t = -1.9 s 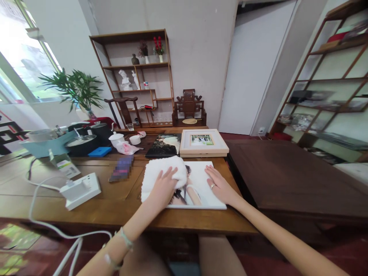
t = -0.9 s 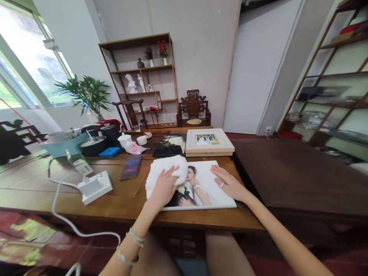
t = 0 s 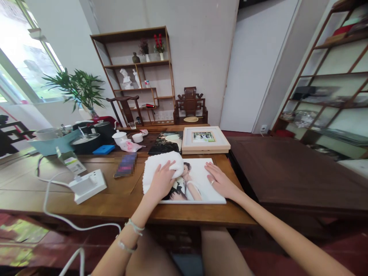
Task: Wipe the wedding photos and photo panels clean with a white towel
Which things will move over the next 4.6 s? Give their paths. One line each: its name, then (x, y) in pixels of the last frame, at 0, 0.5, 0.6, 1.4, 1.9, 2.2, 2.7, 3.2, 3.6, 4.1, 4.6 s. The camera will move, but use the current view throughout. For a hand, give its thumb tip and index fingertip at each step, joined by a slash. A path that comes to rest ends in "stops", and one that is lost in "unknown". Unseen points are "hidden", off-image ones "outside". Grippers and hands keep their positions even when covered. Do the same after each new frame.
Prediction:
white fluffy towel: (163, 171) (184, 202) (182, 196) (185, 207) (170, 173) (174, 166) (194, 200) (191, 159) (184, 162) (196, 198) (191, 181)
left hand: (172, 177)/(177, 173) (190, 221)/(200, 222) (188, 213)/(197, 212) (196, 224)/(203, 223) (184, 178)/(187, 175) (189, 171)/(191, 167) (205, 220)/(211, 214) (199, 162)/(202, 163) (192, 168)/(195, 170) (206, 214)/(212, 211) (201, 196)/(205, 193)

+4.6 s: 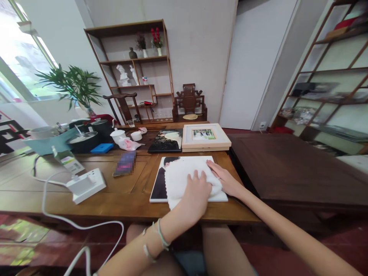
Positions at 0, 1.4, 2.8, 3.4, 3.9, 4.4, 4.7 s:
white fluffy towel: (191, 179) (171, 182) (165, 163) (173, 187) (163, 158) (183, 198) (179, 180)
left hand: (202, 193)/(206, 190) (184, 195)/(184, 197) (171, 172)/(177, 170) (177, 204)/(183, 202) (172, 166)/(172, 166) (188, 222)/(192, 220) (187, 195)/(190, 195)

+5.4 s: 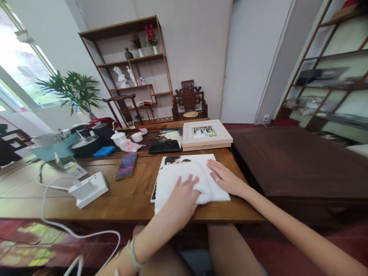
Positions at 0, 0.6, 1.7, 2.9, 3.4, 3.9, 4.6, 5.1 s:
white fluffy towel: (182, 185) (159, 169) (180, 166) (187, 178) (189, 182) (199, 158) (182, 179) (196, 177)
left hand: (194, 201)/(199, 199) (170, 176)/(174, 174) (191, 172)/(195, 170) (199, 188)/(202, 183) (202, 197)/(205, 192) (205, 163)/(211, 164) (183, 194)/(197, 194) (204, 194)/(211, 192)
right hand: (210, 174)/(204, 165) (210, 173)/(203, 165) (210, 174)/(203, 165) (211, 173)/(204, 164) (211, 174)/(204, 164) (212, 173)/(203, 163) (210, 173)/(204, 164) (213, 167)/(207, 157)

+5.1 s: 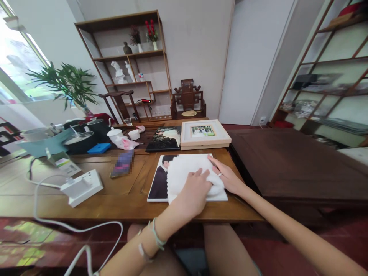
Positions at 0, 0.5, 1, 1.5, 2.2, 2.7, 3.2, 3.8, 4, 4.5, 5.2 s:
white fluffy towel: (194, 177) (162, 180) (158, 184) (158, 165) (164, 199) (163, 194) (158, 173) (162, 181) (158, 173) (155, 174) (159, 158)
left hand: (202, 194)/(208, 192) (165, 193)/(179, 191) (159, 202)/(173, 201) (162, 175)/(172, 175) (166, 223)/(180, 222) (162, 212)/(180, 208) (161, 186)/(174, 182) (161, 199)/(177, 197) (160, 185)/(174, 183) (156, 190)/(171, 187) (162, 167)/(170, 168)
right hand: (211, 167)/(205, 157) (206, 175)/(201, 165) stops

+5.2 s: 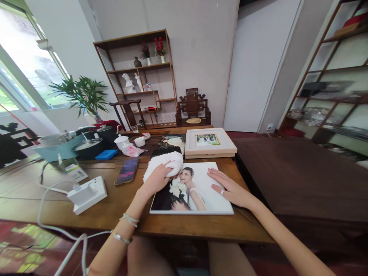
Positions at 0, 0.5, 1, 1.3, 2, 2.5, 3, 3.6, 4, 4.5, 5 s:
white fluffy towel: (163, 166) (178, 209) (165, 168) (170, 183) (177, 171) (190, 210) (184, 171) (173, 198) (171, 196) (200, 213) (169, 175)
left hand: (166, 176)/(174, 176) (179, 227)/(190, 229) (169, 176)/(178, 174) (169, 202)/(185, 200) (184, 179)/(192, 177) (194, 227)/(209, 229) (192, 183)/(200, 177) (175, 220)/(191, 216) (176, 213)/(188, 211) (224, 226)/(225, 219) (182, 179)/(188, 180)

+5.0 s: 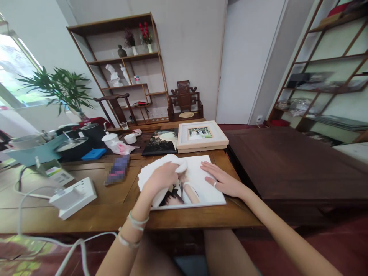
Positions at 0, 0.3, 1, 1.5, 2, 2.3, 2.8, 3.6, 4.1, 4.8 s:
white fluffy towel: (162, 171) (193, 160) (150, 167) (160, 202) (159, 166) (162, 176) (164, 177) (172, 195) (156, 165) (167, 194)
left hand: (175, 174)/(181, 175) (200, 161)/(205, 163) (154, 175)/(161, 177) (154, 223)/(176, 224) (164, 177)/(169, 172) (162, 190)/(176, 186) (156, 194)/(175, 191) (165, 214)/(183, 211) (160, 172)/(167, 172) (166, 198)/(167, 211)

